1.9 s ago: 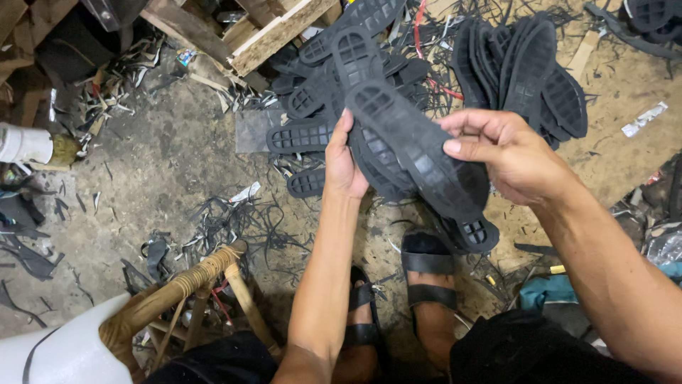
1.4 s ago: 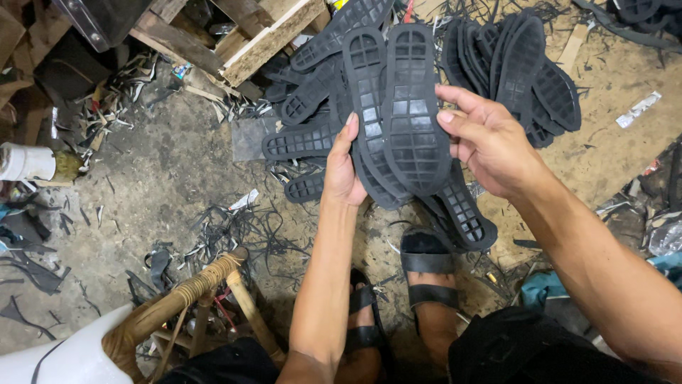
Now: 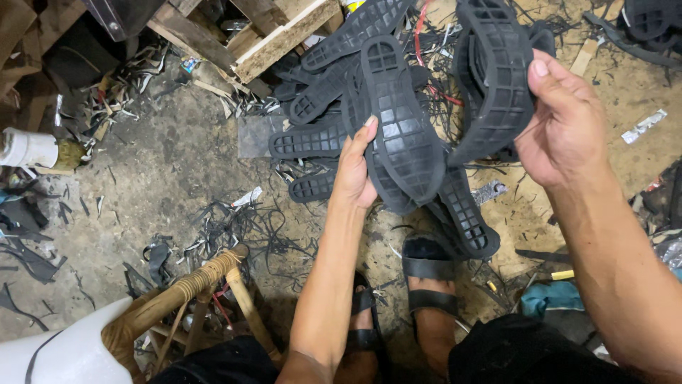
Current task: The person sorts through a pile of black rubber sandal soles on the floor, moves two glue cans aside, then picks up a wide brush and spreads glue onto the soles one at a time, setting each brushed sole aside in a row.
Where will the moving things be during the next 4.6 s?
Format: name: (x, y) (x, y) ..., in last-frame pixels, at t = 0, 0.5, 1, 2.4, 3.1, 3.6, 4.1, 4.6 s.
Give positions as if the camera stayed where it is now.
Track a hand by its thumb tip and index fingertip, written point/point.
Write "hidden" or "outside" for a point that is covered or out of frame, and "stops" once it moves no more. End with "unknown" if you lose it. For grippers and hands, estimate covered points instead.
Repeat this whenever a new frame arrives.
bunch of black rubber soles: (442, 109) (418, 124) (444, 110) (423, 122) (468, 101) (453, 137) (605, 232) (591, 217)
single black rubber sole: hidden hidden hidden hidden hidden hidden (403, 104) (385, 114)
left hand: (373, 122)/(388, 114) (394, 129)/(392, 110) (364, 120)/(382, 112) (385, 125)/(395, 111) (354, 113)/(374, 103) (428, 133)/(426, 126) (391, 87)/(407, 76) (362, 93)/(381, 74)
right hand: (539, 65)/(509, 55) (434, 133)/(426, 116) (504, 95)/(496, 78) (441, 138)/(431, 126) (507, 99)/(494, 85) (465, 160)/(458, 143) (599, 241)/(612, 230) (459, 218)/(478, 179)

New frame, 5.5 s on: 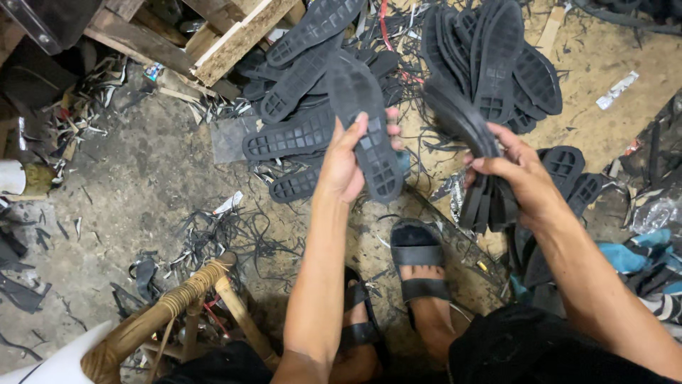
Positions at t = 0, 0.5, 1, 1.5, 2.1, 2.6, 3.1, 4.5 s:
single black rubber sole: (364, 126) hidden hidden hidden hidden (382, 133) (298, 136) (298, 136)
stack of black rubber soles: (474, 155) (391, 120) (422, 102) (404, 99) (462, 93) (648, 84) (531, 155) (537, 121)
left hand: (364, 115)/(370, 99) (393, 145)/(380, 108) (393, 141)/(376, 111) (387, 142)/(371, 104) (378, 135)/(376, 109) (373, 121)/(407, 119) (467, 171)/(488, 163) (392, 114)/(412, 111)
right hand: (479, 164)/(474, 127) (416, 143)/(430, 106) (470, 125)/(467, 95) (479, 125)/(470, 104) (446, 145)/(445, 123) (523, 134)/(513, 124) (512, 192)/(507, 166) (516, 186)/(510, 164)

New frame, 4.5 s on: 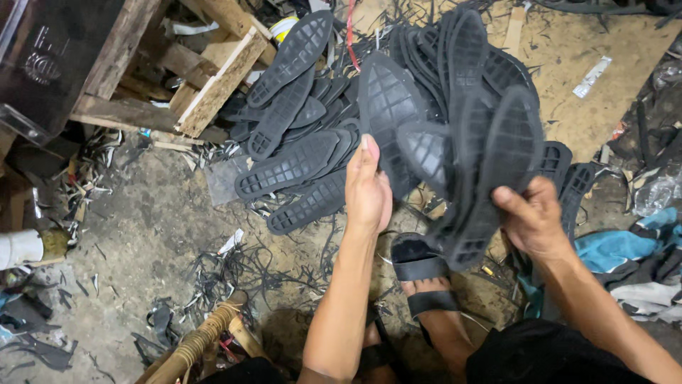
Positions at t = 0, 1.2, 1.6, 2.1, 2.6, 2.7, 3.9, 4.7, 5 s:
stack of black rubber soles: (464, 160) (553, 209) (512, 210) stops
small stack of black rubber soles: (467, 53) (467, 53) (467, 53) (455, 56) (483, 94) (449, 115) (292, 155) (323, 193) (363, 177)
fanned stack of black rubber soles: (428, 59) (428, 59) (428, 59) (428, 59) (428, 59) (428, 59) (470, 60) (373, 179) (395, 177)
left hand: (366, 141)/(386, 134) (502, 194)/(507, 173) (447, 184)/(450, 162) (404, 184)/(401, 164) (406, 179)/(409, 161) (401, 172)/(399, 153) (271, 169)/(336, 148) (326, 165)/(361, 151) (367, 172)/(373, 156)
right hand: (497, 193)/(490, 171) (545, 220)/(579, 197) (505, 139)/(526, 106) (445, 115)/(463, 57) (496, 113)/(491, 71) (467, 151)/(460, 107) (484, 58)/(484, 39) (403, 164)/(350, 194) (399, 169)/(403, 133)

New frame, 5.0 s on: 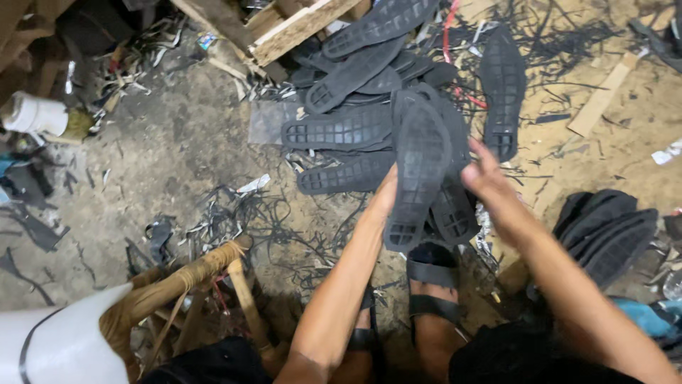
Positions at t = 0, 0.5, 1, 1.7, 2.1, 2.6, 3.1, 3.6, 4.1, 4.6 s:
small stack of black rubber soles: (418, 165) (435, 160) (493, 196) (543, 110) (496, 89) hidden hidden hidden hidden hidden
fanned stack of black rubber soles: (453, 176) (459, 140) (461, 182) (506, 123) (495, 155) hidden hidden hidden hidden hidden
rattan stool with white foam seat: (59, 336) (59, 336) (59, 336) (59, 336) outside outside (29, 354) (40, 87) (114, 50) (114, 50)
left hand: (418, 162)/(429, 149) (431, 173)/(433, 156) (469, 172)/(461, 162) (443, 209)/(466, 172) (61, 369)/(11, 342) outside outside (5, 156)/(30, 141) (187, 221)/(183, 205) (241, 353)/(224, 348)
right hand: (466, 169)/(478, 135) (446, 205)/(478, 160) (480, 200)/(484, 180) (538, 130)/(587, 115) (496, 134)/(491, 121) (390, 182)/(376, 169) (433, 188)/(426, 179) (456, 182)/(453, 170) (416, 150)/(409, 140) (229, 180)/(208, 170)

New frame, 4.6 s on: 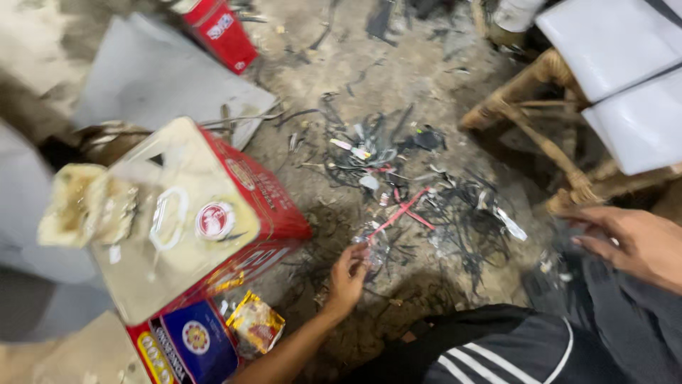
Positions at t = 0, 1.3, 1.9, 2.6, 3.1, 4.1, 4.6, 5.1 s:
large red glue can: (192, 224) (202, 212) (225, 198) (232, 193) (226, 192) outside outside outside
glue-crusted plastic tub: (85, 205) (85, 205) (116, 215) (114, 192) outside hidden hidden hidden
left hand: (364, 263)/(362, 244) (175, 300)/(185, 271) (141, 308)/(157, 274) (167, 307)/(176, 278) (117, 370)/(116, 339) outside outside outside
right hand: (579, 244)/(570, 215) (371, 194)/(357, 184) (195, 87)/(201, 104) (230, 113)/(227, 121) (195, 52)/(166, 69) outside outside unknown

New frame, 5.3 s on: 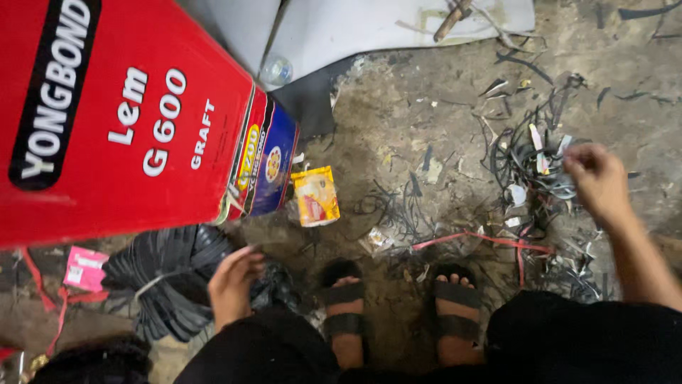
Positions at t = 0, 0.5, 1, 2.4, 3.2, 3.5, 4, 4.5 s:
left hand: (236, 263)/(244, 253) (338, 224)/(348, 208) (383, 203)/(389, 187) outside outside outside unknown
right hand: (566, 157)/(568, 155) (546, 242)/(564, 228) (526, 212)/(533, 200) outside unknown

